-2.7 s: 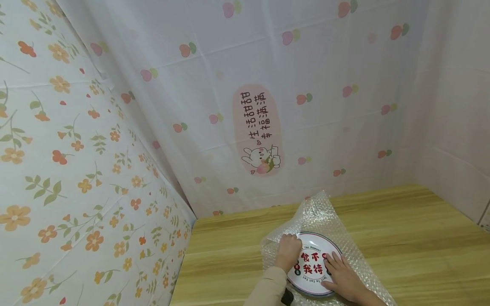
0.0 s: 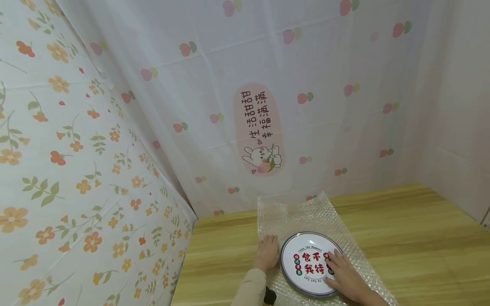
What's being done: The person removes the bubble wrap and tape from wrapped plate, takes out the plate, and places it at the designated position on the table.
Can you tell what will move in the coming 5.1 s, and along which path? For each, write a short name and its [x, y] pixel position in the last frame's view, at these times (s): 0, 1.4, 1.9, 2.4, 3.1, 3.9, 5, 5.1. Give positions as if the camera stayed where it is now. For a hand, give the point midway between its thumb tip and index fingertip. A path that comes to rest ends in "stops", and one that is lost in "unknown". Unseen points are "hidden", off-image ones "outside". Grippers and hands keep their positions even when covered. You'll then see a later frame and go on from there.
white plate with red Chinese characters: [312, 263] [314, 264] [314, 264] [314, 264] [314, 264] [322, 255] [337, 250] [339, 250]
left hand: [279, 243] [289, 267] unknown
right hand: [327, 271] [339, 264] [342, 265] [339, 263] [343, 265] [352, 256] [366, 250] [370, 252]

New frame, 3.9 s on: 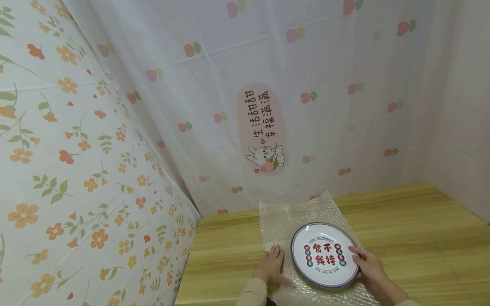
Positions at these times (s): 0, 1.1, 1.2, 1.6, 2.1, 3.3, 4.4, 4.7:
white plate with red Chinese characters: [325, 254] [341, 249] [343, 250] [346, 247] [349, 244] [364, 231] [383, 221] [389, 221]
right hand: [356, 256] [370, 250] [374, 252] [380, 251] [384, 249] [399, 241] [419, 232] [425, 233]

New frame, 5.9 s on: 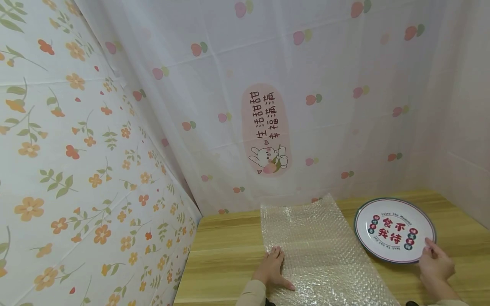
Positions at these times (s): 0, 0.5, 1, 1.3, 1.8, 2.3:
white plate with red Chinese characters: [395, 230] [395, 233] [392, 237] [390, 240] [387, 241] [386, 243]
right hand: [434, 245] [430, 247] [428, 249] [425, 251] [423, 253] [421, 253]

